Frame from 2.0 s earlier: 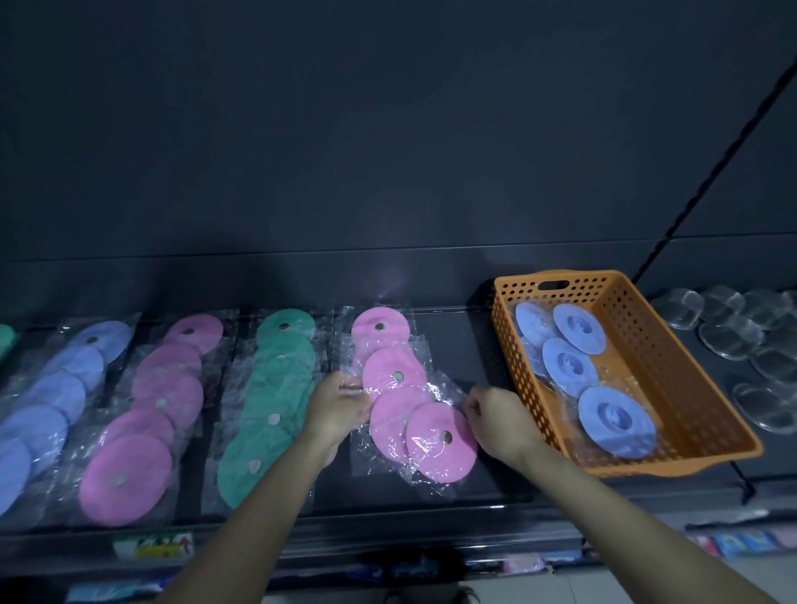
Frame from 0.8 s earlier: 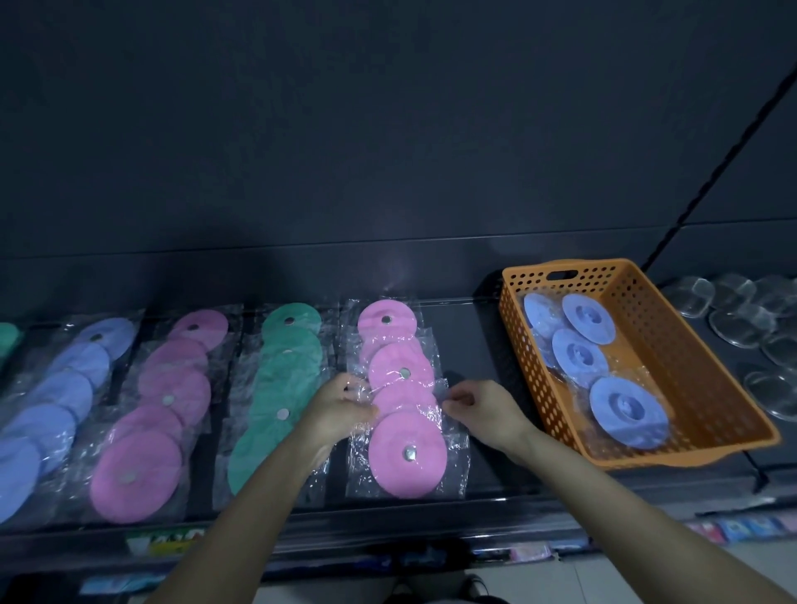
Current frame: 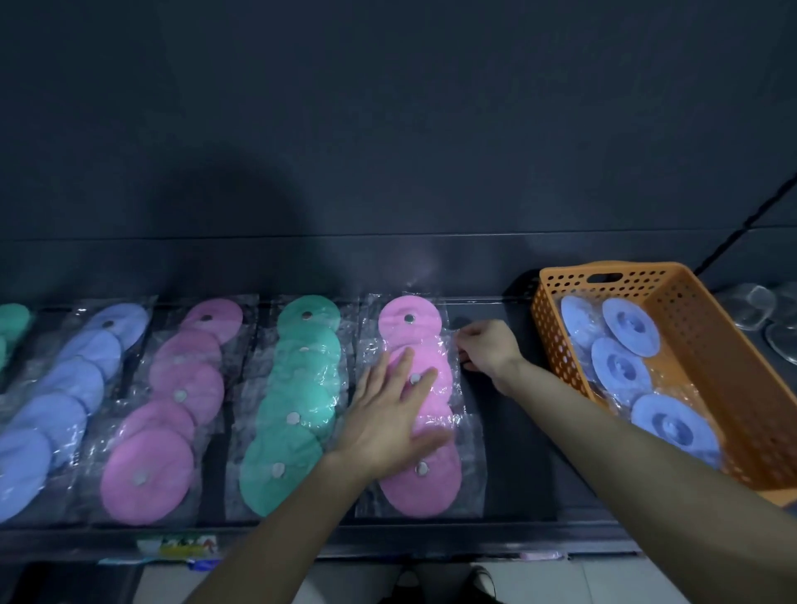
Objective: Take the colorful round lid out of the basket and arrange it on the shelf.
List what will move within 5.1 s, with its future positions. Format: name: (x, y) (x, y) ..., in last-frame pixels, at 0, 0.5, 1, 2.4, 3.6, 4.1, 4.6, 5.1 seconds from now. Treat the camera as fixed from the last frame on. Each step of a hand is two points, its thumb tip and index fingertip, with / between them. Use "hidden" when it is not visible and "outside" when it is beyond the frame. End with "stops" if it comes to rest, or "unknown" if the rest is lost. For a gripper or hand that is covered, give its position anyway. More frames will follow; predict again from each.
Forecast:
orange plastic basket: (673, 376) (673, 376) (673, 376) (666, 389) outside stops
small wrapped blue lid: (582, 318) (582, 318) (582, 318) (582, 318) (642, 313) (717, 317) (673, 246) (640, 228)
wrapped blue lid: (620, 370) (620, 370) (620, 370) (620, 370) (713, 375) (755, 325) outside outside
wrapped blue lid: (630, 328) (630, 328) (630, 328) (630, 328) (630, 328) (756, 304) (742, 304) (698, 271)
large wrapped blue lid: (675, 430) (675, 430) (675, 430) (661, 436) (794, 373) outside outside (760, 305)
left hand: (453, 428)/(434, 361) (450, 431)/(434, 365) (444, 432)/(432, 366) (617, 378)/(617, 325) (709, 368)/(717, 348) (742, 330)/(761, 307) (743, 289)/(763, 263) (750, 286)/(733, 256)
right hand: (458, 340)/(453, 347) (450, 325)/(444, 334) (461, 417)/(458, 402) (684, 417)/(671, 373) outside outside outside outside

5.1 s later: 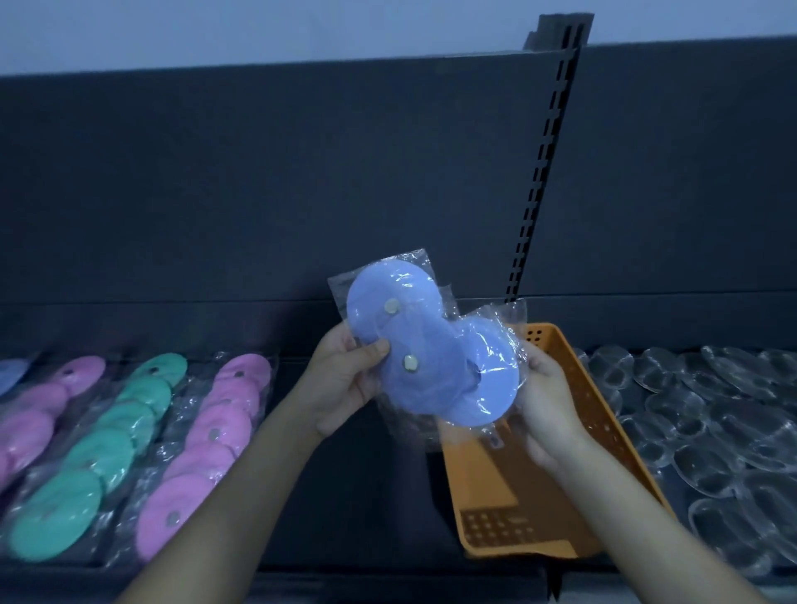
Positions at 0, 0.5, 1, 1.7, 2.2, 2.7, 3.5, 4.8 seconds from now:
small wrapped blue lid: (392, 296) (322, 333) (297, 368) (313, 374) (312, 382) (315, 375) (320, 380) (304, 373)
wrapped blue lid: (417, 362) (336, 379) (300, 413) (314, 426) (321, 457) stops
wrapped blue lid: (482, 376) (384, 397) (330, 447) (324, 469) (325, 507) stops
wrapped blue lid: (488, 334) (400, 358) (384, 432) (369, 439) (355, 440) (388, 482) (388, 482) (380, 451)
large wrapped blue lid: (494, 363) (416, 362) (394, 422) (363, 397) (363, 397) (363, 397) (375, 410) (374, 413)
left hand: (390, 344)/(404, 320) (326, 368)/(344, 350) (295, 399)/(309, 378) (306, 400)/(305, 395) (303, 374)/(303, 384) (306, 373)/(301, 384) (319, 402)/(341, 377) (317, 444)/(314, 432)
right hand: (488, 370)/(478, 341) (402, 380)/(399, 360) (403, 438)/(388, 421) (355, 409)/(394, 388) (344, 465)/(364, 414) (350, 432)/(377, 421) (385, 435)/(382, 397) (394, 477)/(374, 453)

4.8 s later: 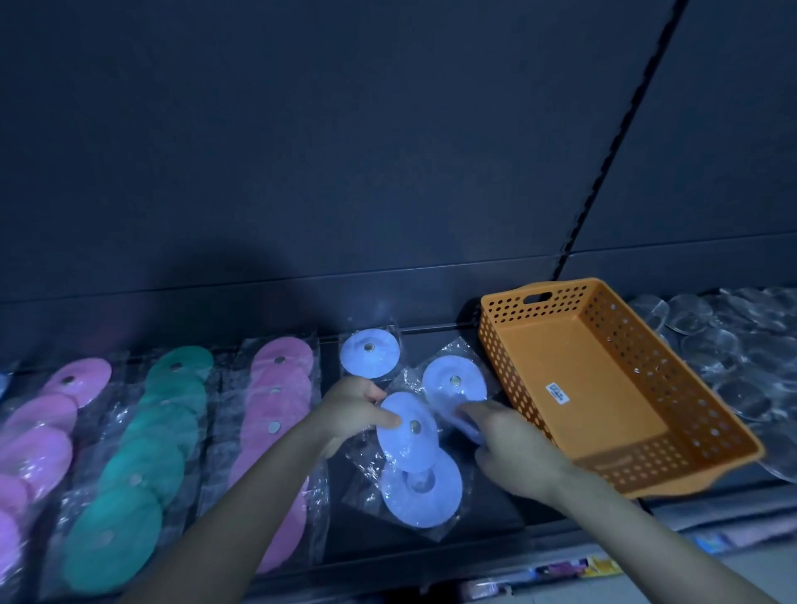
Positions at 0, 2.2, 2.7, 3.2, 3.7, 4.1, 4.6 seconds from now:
wrapped blue lid: (407, 431) (384, 384) (382, 378) stops
wrapped blue lid: (421, 489) (383, 398) (379, 406) (380, 399) (381, 401) (388, 406) (388, 406)
wrapped blue lid: (463, 421) (404, 457) (413, 469) (394, 451) stops
large wrapped blue lid: (455, 384) (455, 384) (455, 384) (449, 381) (453, 398) (454, 388) (441, 400)
left hand: (398, 422)/(391, 410) (356, 388)/(354, 386) (363, 391)/(360, 399) (358, 426)/(353, 399) (348, 418)/(340, 399) (355, 424)/(348, 394) (339, 405)/(346, 373)
right hand: (489, 444)/(459, 423) (424, 466)/(402, 456) (420, 435)/(405, 427) (459, 403)/(439, 388) (435, 415)/(467, 378) (468, 380)/(481, 336) (469, 395)/(478, 383)

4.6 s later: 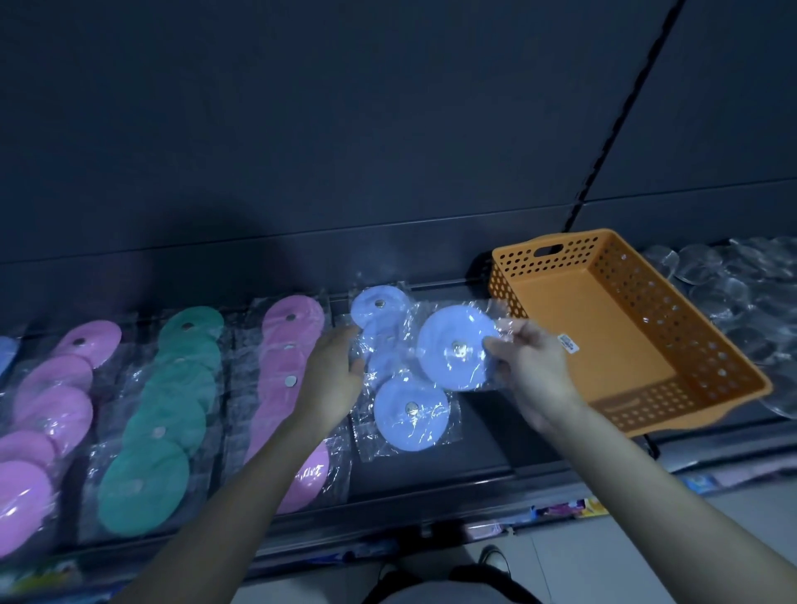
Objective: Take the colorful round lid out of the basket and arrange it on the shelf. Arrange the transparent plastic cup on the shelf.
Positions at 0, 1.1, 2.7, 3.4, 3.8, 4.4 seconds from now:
orange plastic basket: (619, 334) (619, 334) (619, 334) (612, 342) (564, 347) (542, 343)
large wrapped blue lid: (458, 347) (415, 444) (419, 433) stops
left hand: (355, 358)/(359, 326) (395, 363)/(381, 331) (406, 317)/(411, 301) (554, 327)/(549, 291) unknown
right hand: (485, 342)/(495, 330) (416, 452)/(406, 384) (470, 363)/(468, 340) (712, 337)/(682, 312) (675, 356)/(641, 325) (742, 341)/(723, 326)

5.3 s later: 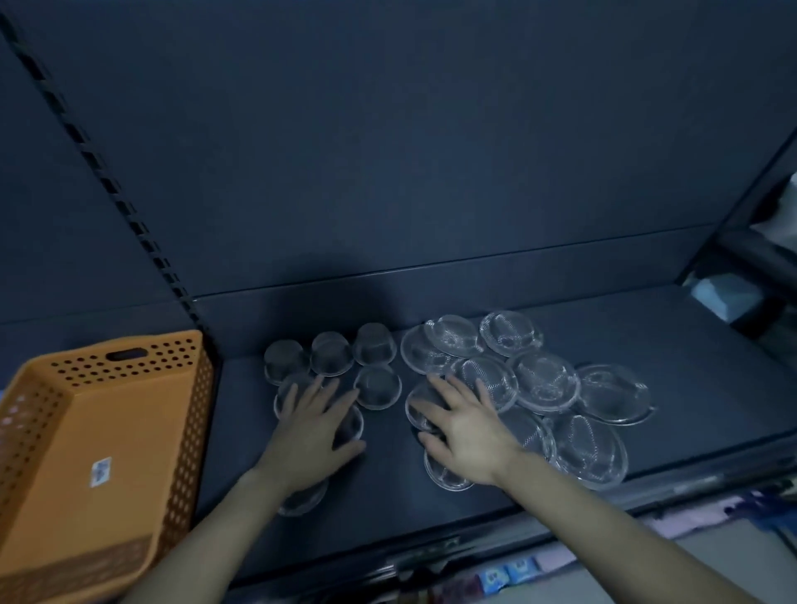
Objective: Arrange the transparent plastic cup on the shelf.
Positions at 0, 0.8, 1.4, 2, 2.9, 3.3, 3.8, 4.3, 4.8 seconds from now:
clear plastic cup: (375, 344) (375, 344) (373, 340) (394, 345) (380, 344) stops
clear plastic cup: (294, 397) (300, 398) (297, 411) hidden hidden (291, 406) (278, 407) stops
clear plastic cup: (345, 423) (340, 426) (340, 426) (340, 426) (340, 426) (340, 426) (343, 395) stops
clear plastic cup: (427, 405) (446, 383) (446, 383) (446, 383) (446, 383) (446, 383) (446, 383) (446, 383) (443, 393)
clear plastic cup: (448, 466) (464, 452) stops
left hand: (368, 439)/(356, 380) (308, 404)/(311, 375) (307, 377)/(297, 343) (303, 384)/(303, 351) (307, 380)/(299, 345) (311, 399)/(297, 364) (345, 400)/(337, 364) (342, 402)/(333, 356) (335, 455)/(323, 420)
right hand: (421, 431)/(410, 395) (365, 399)/(361, 360) (351, 386)/(352, 338) (377, 385)/(377, 342) (376, 387)/(375, 341) (381, 397)/(373, 355) (398, 402)/(385, 357) (404, 399)/(391, 357) (448, 395)/(449, 369)

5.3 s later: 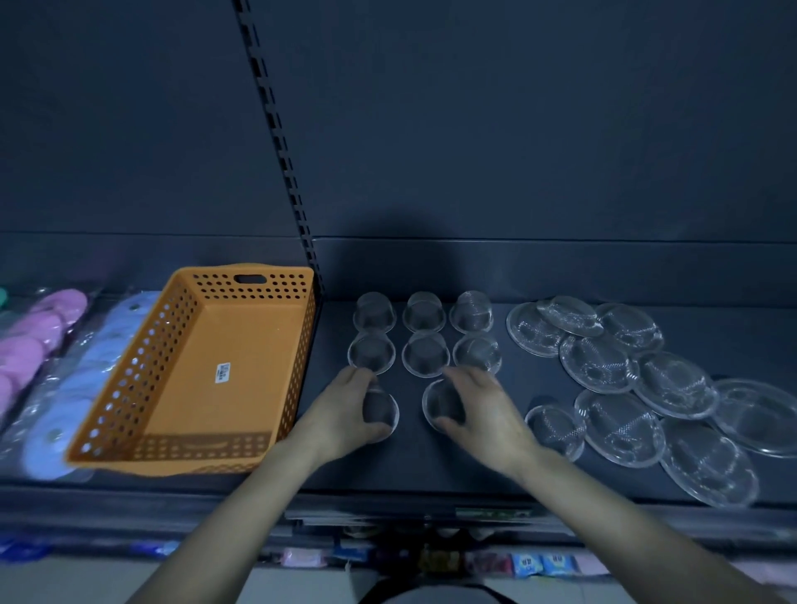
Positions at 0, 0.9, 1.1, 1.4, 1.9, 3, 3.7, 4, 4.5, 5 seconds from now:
clear plastic cup: (375, 412) (358, 406) stops
clear plastic cup: (553, 432) (550, 431) (546, 431) (504, 412) (494, 408) (492, 399) stops
clear plastic saucer: (570, 315) (570, 315) (570, 315) (570, 315) (570, 315) (574, 317) (573, 316) (574, 319) (585, 318) (590, 327)
clear plastic saucer: (674, 385) (674, 385) (674, 385) (674, 385) (674, 385) (682, 378) (690, 374) (717, 336) (696, 328) (724, 327)
left hand: (393, 426)/(381, 384) (436, 407)/(436, 369) (453, 410)/(455, 377) (453, 409)/(448, 366) (455, 409)/(447, 366) (609, 352)/(593, 307) (621, 321)/(587, 290) (616, 323)/(582, 297) (623, 319)/(594, 289) (627, 329)/(599, 295)
right hand: (438, 416)/(442, 363) (537, 442)/(542, 385) (541, 444)/(545, 380) (499, 422)/(500, 372) (491, 421)/(498, 364) (694, 396)/(681, 354) (705, 389)/(697, 339) (730, 345)/(738, 309) (705, 337)/(711, 316) (717, 344)/(712, 319)

